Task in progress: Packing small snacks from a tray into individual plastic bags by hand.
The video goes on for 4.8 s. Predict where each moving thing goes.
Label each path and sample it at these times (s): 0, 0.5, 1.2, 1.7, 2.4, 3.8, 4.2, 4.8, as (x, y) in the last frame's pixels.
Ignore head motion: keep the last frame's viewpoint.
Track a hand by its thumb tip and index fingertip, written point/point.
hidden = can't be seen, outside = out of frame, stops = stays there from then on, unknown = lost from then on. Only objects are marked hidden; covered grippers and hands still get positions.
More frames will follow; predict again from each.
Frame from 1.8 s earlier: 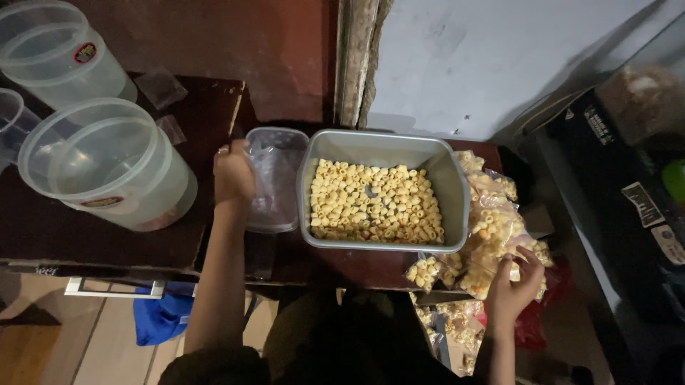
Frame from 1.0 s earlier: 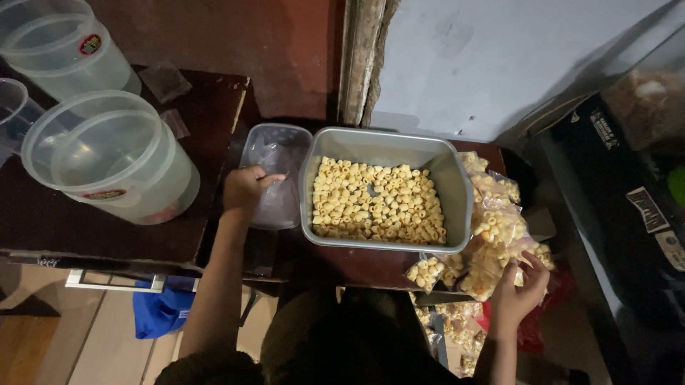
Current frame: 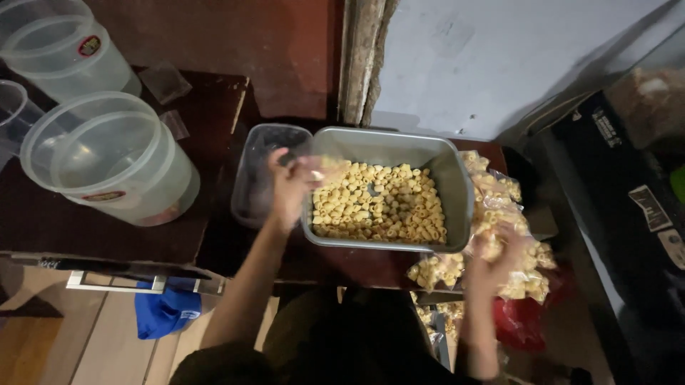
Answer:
small clear zip bag: (325, 169) (372, 164) (388, 180) (386, 185) stops
left hand: (301, 164)/(282, 151) (363, 159)/(344, 147) (387, 187)/(386, 176) (386, 189)/(389, 178) (386, 186)/(387, 176) (381, 178)/(383, 174) stops
right hand: (482, 232)/(490, 231) (388, 179)/(391, 176) (393, 175)/(394, 177) (390, 174)/(390, 180) stops

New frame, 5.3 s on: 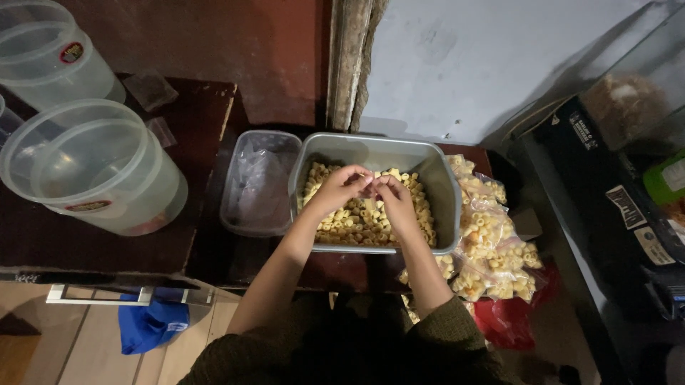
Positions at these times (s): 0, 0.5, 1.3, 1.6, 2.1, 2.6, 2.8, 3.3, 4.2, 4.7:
small clear zip bag: (370, 186) (369, 186) (369, 187) (369, 186) (365, 183) (354, 169) (363, 180) (350, 166) (368, 187) (370, 191)
left hand: (370, 179)/(372, 174) (368, 180)/(371, 175) (368, 179)/(371, 173) (370, 183)/(372, 175) (370, 192)/(364, 185) (365, 186)/(360, 182) (367, 184)/(362, 180) (369, 191)/(361, 183) (369, 207)/(381, 177) (378, 211)/(370, 191)
right hand: (373, 182)/(371, 188) (372, 186)/(373, 190) (372, 186)/(371, 187) (373, 180)/(372, 185) (369, 190)/(372, 188) (375, 193)/(370, 187) (371, 193)/(368, 185) (367, 202)/(368, 177) (373, 192)/(369, 188) (373, 195)/(361, 190)

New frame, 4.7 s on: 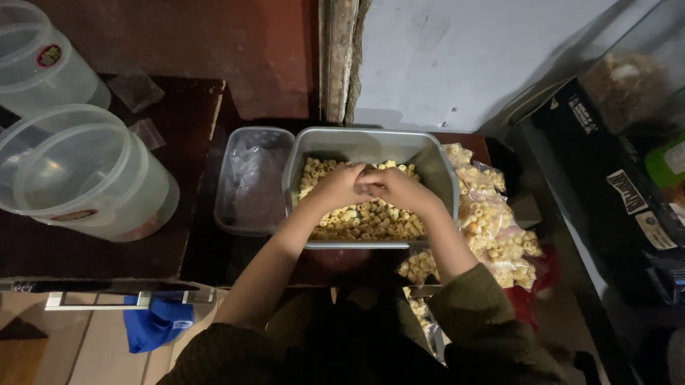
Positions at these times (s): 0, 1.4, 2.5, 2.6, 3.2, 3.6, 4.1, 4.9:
small clear zip bag: (364, 184) (352, 165) (347, 165) (349, 167) (337, 160) (347, 168) (351, 167) (344, 165)
left hand: (373, 204)/(365, 184) (358, 183)/(346, 160) (348, 170)/(338, 162) (351, 172)/(340, 161) (357, 168)/(336, 138) (364, 178)/(350, 155) (360, 186)/(347, 163) (364, 168)/(342, 147)
right hand: (367, 188)/(355, 183) (360, 157)/(358, 145) (348, 165)/(349, 168) (350, 163)/(353, 165) (339, 229)/(359, 217) (349, 218)/(360, 224) (356, 174)/(352, 153) (338, 237)/(344, 218)

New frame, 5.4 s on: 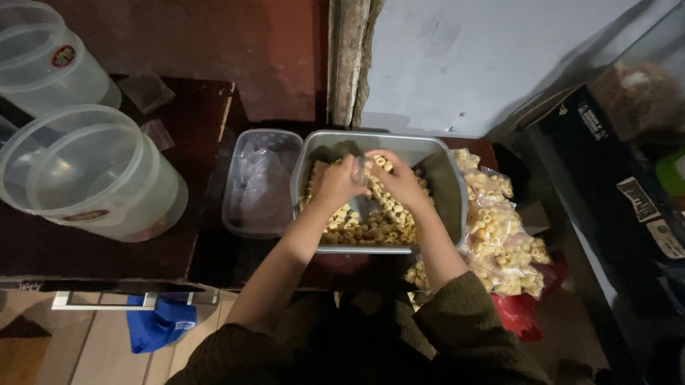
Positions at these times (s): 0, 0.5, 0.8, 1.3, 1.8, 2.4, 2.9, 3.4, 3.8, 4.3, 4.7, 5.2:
small clear zip bag: (359, 172) (361, 173) (354, 171) (359, 166) (358, 160) (343, 160) (354, 177) (360, 175) (364, 183) (365, 182) (364, 180) (365, 186)
left hand: (368, 195)/(354, 168) (371, 183)/(356, 163) (360, 181)/(349, 158) (361, 180)/(356, 141) (360, 173)/(354, 140) (363, 166)/(352, 151) (361, 187)/(358, 153) (367, 192)/(358, 157) (369, 205)/(372, 182) (371, 202)/(372, 177) (369, 191)/(370, 174) (371, 176)/(366, 165)
right hand: (367, 164)/(367, 155) (376, 157)/(377, 157) (379, 169)/(371, 158) (368, 165)/(363, 161) (380, 151)/(376, 150) (369, 236)/(375, 233) (368, 180)/(367, 163) (369, 174)/(368, 159) (363, 173)/(366, 161) (369, 167)/(369, 156) (374, 169)/(373, 168) (376, 173)/(377, 166)

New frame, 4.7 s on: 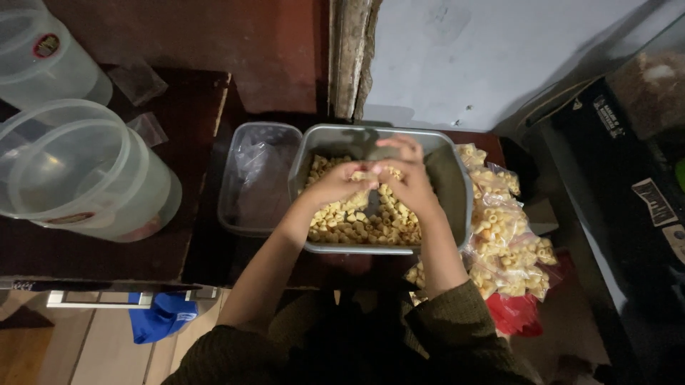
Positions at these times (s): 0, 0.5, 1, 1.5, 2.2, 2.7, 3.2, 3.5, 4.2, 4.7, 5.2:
small clear zip bag: (365, 179) (366, 185) (363, 181) (361, 179) (361, 186) (363, 180) (363, 178) (362, 179) (364, 183) (374, 189) (481, 236)
left hand: (370, 189)/(371, 171) (372, 174)/(367, 162) (370, 181)/(368, 168) (374, 177)/(360, 182) (359, 167)/(365, 168) (360, 153)/(370, 158) (363, 167)/(361, 162) (362, 164)/(358, 158) (363, 171)/(362, 166) (360, 170)/(369, 168) (261, 193)/(262, 181)
right hand: (376, 168)/(374, 166) (377, 171)/(378, 164) (383, 167)/(382, 164) (389, 156)/(391, 166) (374, 175)/(364, 177) (376, 169)/(377, 163) (377, 169)/(385, 150) (377, 171)/(385, 147) (376, 171)/(379, 163) (394, 177)/(396, 163) (488, 226)/(483, 223)

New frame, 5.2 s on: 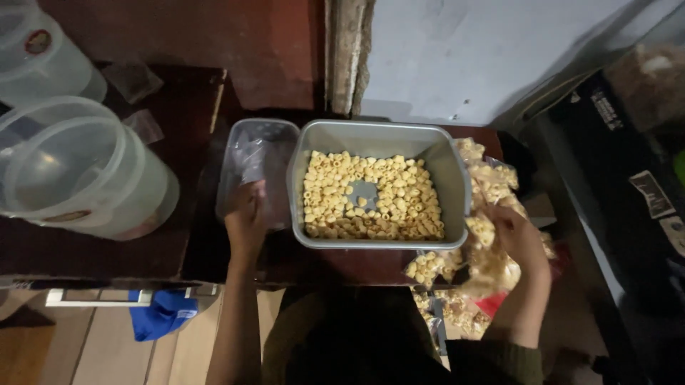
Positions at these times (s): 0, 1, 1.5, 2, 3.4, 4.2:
small clear zip bag: hidden (260, 180) (351, 213) (343, 209) (383, 218) (365, 202)
left hand: (259, 190)/(261, 177) (250, 189)/(251, 170) (359, 212)/(358, 201) (316, 190)/(328, 178) (359, 220)/(356, 211) (374, 224)/(366, 235)
right hand: (488, 219)/(483, 216) (488, 248)/(490, 239) (391, 234)/(390, 222) (371, 219)/(367, 215) (410, 216)/(421, 217) (378, 220)/(384, 221)

